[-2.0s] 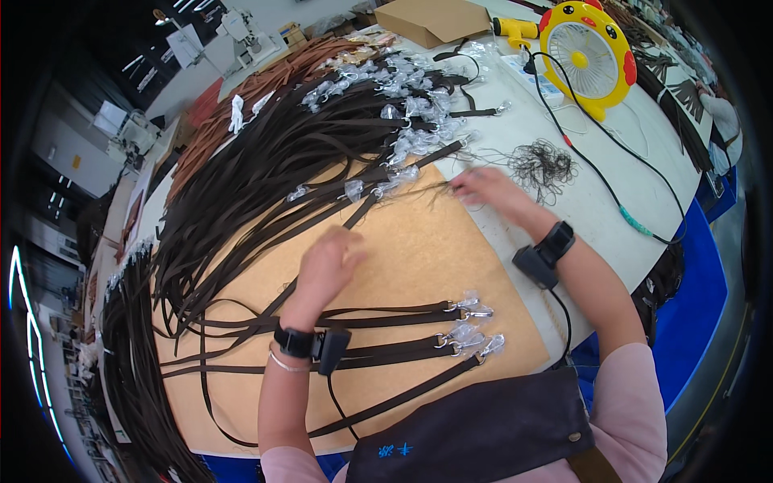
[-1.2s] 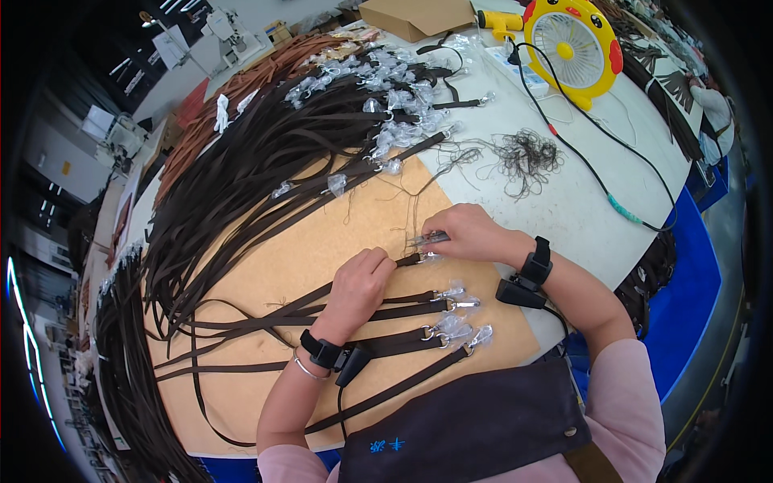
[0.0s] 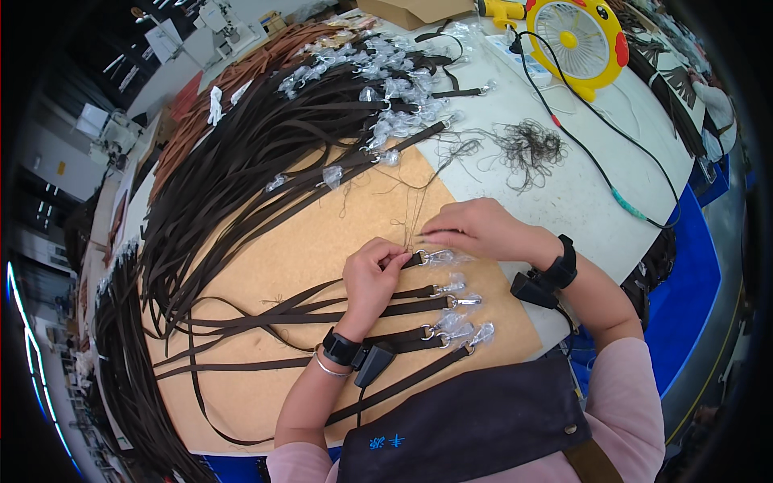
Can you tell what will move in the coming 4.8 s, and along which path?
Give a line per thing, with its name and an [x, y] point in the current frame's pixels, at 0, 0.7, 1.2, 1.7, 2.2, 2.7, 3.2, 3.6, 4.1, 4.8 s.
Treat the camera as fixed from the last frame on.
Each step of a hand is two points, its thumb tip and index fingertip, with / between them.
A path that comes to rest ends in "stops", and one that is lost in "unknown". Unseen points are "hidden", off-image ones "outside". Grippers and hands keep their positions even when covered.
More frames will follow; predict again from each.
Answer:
small metal thread snips: [435, 234] [422, 259] [422, 260] [419, 261] [442, 251] [440, 248] [435, 243] [425, 261] [423, 266] [419, 267]
left hand: [408, 255]/[402, 254] [407, 253]/[401, 255] [404, 252]/[400, 254] [404, 250]/[399, 252] [371, 251]/[364, 230] [401, 279]/[396, 265] [417, 266]/[412, 258] [408, 258]/[403, 258] [409, 258]/[405, 259] [403, 262]/[400, 263]
right hand: [433, 239]/[426, 227] [429, 263]/[439, 255] [428, 268]/[438, 257] [425, 268]/[434, 259] [438, 265]/[445, 247] [435, 263]/[443, 251] [419, 255]/[412, 250] [435, 265]/[434, 254] [436, 272]/[438, 260] [431, 274]/[435, 263]

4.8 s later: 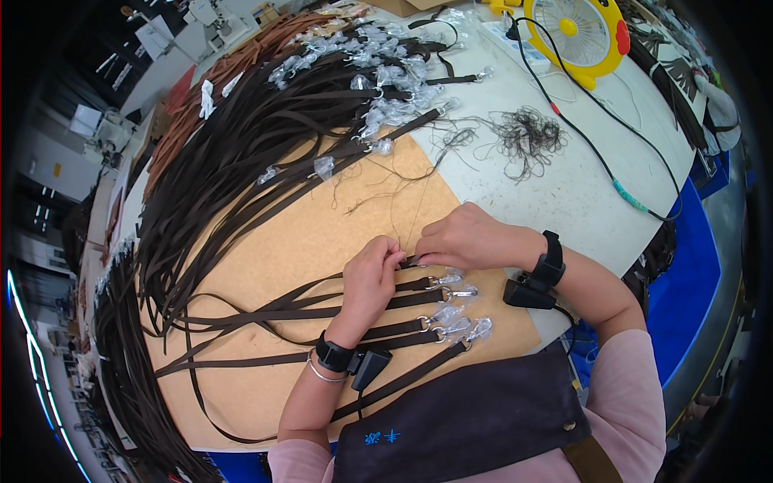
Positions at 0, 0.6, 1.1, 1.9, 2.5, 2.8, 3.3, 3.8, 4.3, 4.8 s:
small metal thread snips: [414, 260] [459, 174] [442, 153] [436, 162] [444, 198] [448, 215] [423, 208] [443, 181] [414, 202] [413, 200]
dark brown strap with metal clasp: [312, 285] [402, 258] stops
dark brown strap with metal clasp: [347, 163] [347, 163] [347, 163] [335, 233] [310, 250] [294, 277] [315, 264] [311, 264] [320, 278] [323, 275]
left hand: [397, 253]/[395, 255] [372, 251]/[380, 220] [315, 232]/[311, 217] [324, 226]/[331, 217] [265, 270]/[259, 264] [371, 227]/[362, 202] [392, 224]/[391, 213] [388, 225]/[379, 222] [398, 234]/[391, 224] [408, 233]/[401, 222]
right hand: [426, 266]/[431, 255] [445, 180]/[445, 179] [432, 142]/[423, 147] [378, 226]/[365, 214] [481, 156]/[451, 126] [442, 219]/[438, 213] [422, 224]/[419, 210] [431, 190]/[430, 184] [415, 211]/[407, 200] [410, 211]/[412, 207]

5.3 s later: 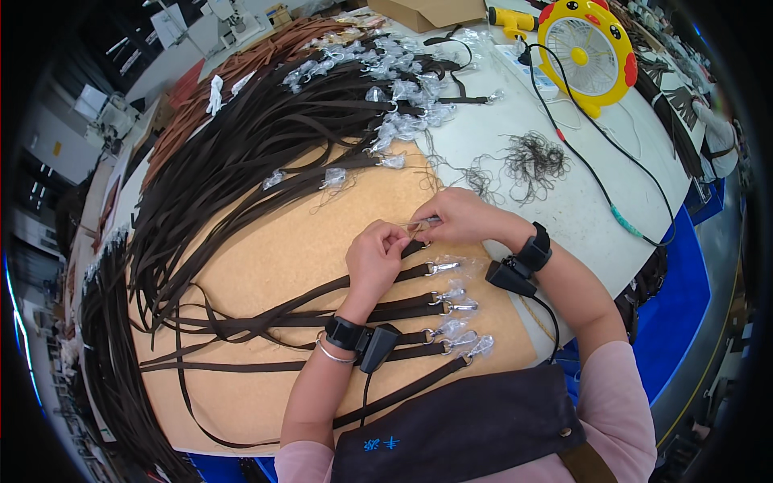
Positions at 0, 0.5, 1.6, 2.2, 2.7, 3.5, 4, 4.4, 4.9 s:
small metal thread snips: [425, 222] [426, 224] [425, 254] [424, 255] [424, 253] [442, 234] [459, 181] [455, 207] [438, 197]
left hand: [405, 238]/[401, 239] [414, 250]/[401, 242] [409, 246]/[405, 246] [411, 244]/[407, 246] [408, 245]/[405, 245] [391, 231]/[385, 219] [401, 250]/[406, 239] [383, 226]/[385, 225] [372, 215]/[371, 216]
right hand: [422, 239]/[419, 232] [422, 237]/[426, 232] [438, 261]/[427, 247] [435, 260]/[430, 250] [433, 261]/[428, 251] [428, 250]/[423, 242] [446, 188]/[433, 187] [444, 181]/[418, 183] [429, 205]/[418, 226]

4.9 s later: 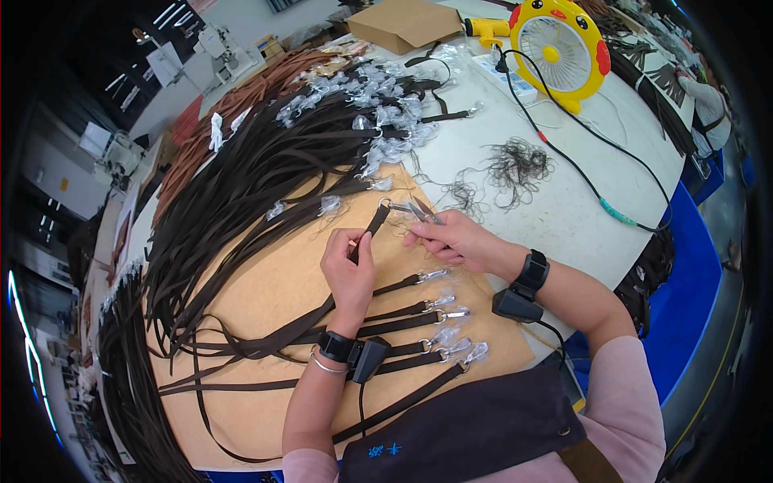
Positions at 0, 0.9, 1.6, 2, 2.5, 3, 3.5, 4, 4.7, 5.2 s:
small metal thread snips: [424, 214] [429, 206] [421, 253] [418, 257] [423, 250] [413, 257] [449, 202] [495, 165] [429, 253] [430, 273]
dark brown strap with metal clasp: [321, 310] [335, 302] [340, 303] [341, 303] [339, 304] [341, 303] [370, 286] [306, 316] [387, 341] [387, 341]
left hand: [365, 236]/[364, 237] [412, 255]/[405, 251] [403, 252]/[406, 253] [403, 249]/[406, 254] [396, 250]/[396, 256] [399, 250]/[399, 257] [346, 260]/[353, 212] [371, 294]/[363, 285] unknown
right hand: [416, 222]/[408, 242] [420, 207]/[425, 203] [435, 260]/[425, 246] [431, 264]/[419, 251] [429, 256]/[422, 244] [424, 263]/[418, 254] [433, 216]/[431, 212] [496, 176]/[486, 165] [423, 262]/[412, 265] [424, 284]/[414, 285]

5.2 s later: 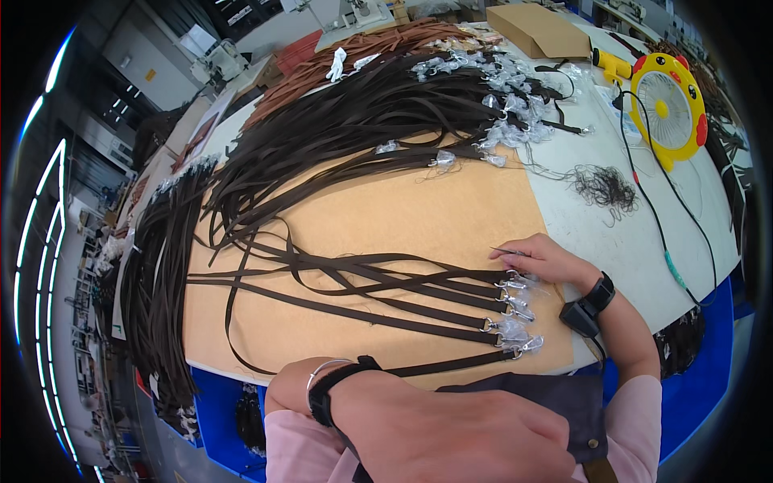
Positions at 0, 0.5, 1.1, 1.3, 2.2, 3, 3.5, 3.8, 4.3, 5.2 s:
small metal thread snips: [512, 252] [516, 256] [510, 215] [512, 217] [495, 222] [495, 219] [505, 210] [496, 224] [492, 230] [499, 233]
dark brown strap with metal clasp: [368, 168] [354, 174] [386, 226] [396, 226] [396, 232] [394, 235] [399, 231] [398, 231] [398, 232] [390, 230]
right hand: [505, 260]/[494, 259] [509, 260]/[495, 258] [507, 227]/[504, 211] [499, 220]/[501, 213] [499, 232]/[501, 224] [485, 225]/[487, 224] [497, 216]/[501, 207] [506, 231]/[504, 219] [498, 237]/[494, 229] [493, 237]/[493, 232]

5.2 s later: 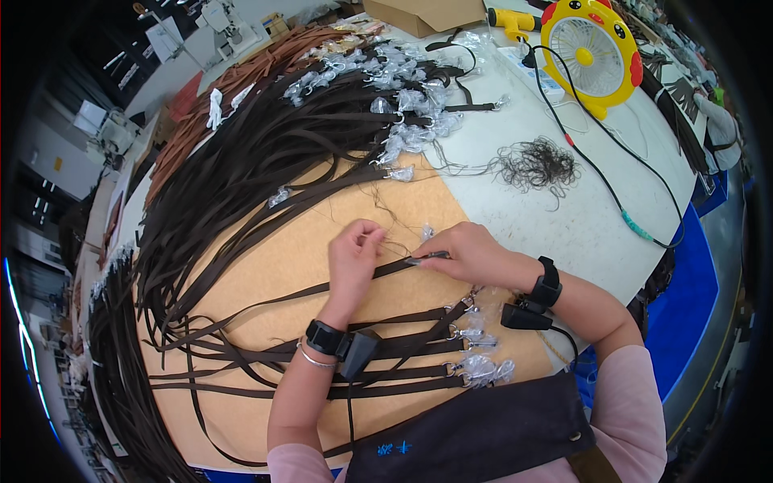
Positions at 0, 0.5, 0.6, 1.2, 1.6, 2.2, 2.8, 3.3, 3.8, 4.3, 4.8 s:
small metal thread snips: [430, 256] [439, 217] [445, 212] [470, 181] [406, 260] [411, 233] [411, 258] [407, 262] [405, 259] [404, 261] [442, 223]
dark brown strap with metal clasp: [312, 290] [316, 288] [314, 290] [302, 289] [302, 296] [308, 296] [313, 295] [314, 292] [312, 296] [313, 296] [275, 309]
left hand: [382, 235]/[382, 233] [399, 262]/[392, 247] [403, 265]/[394, 255] [393, 281]/[390, 269] [388, 272]/[382, 266] [399, 266]/[394, 258] [397, 255]/[394, 259] [398, 256]/[394, 260] [390, 253]/[389, 257] [390, 252]/[390, 256] [374, 252]/[378, 230]
right hand: [424, 264]/[423, 256] [425, 227]/[429, 219] [431, 219]/[436, 221] [453, 190]/[458, 177] [404, 282]/[406, 266] [398, 252]/[403, 252] [421, 265]/[417, 253] [419, 269]/[425, 263] [415, 267]/[422, 258] [414, 270]/[419, 257] [431, 231]/[433, 229]

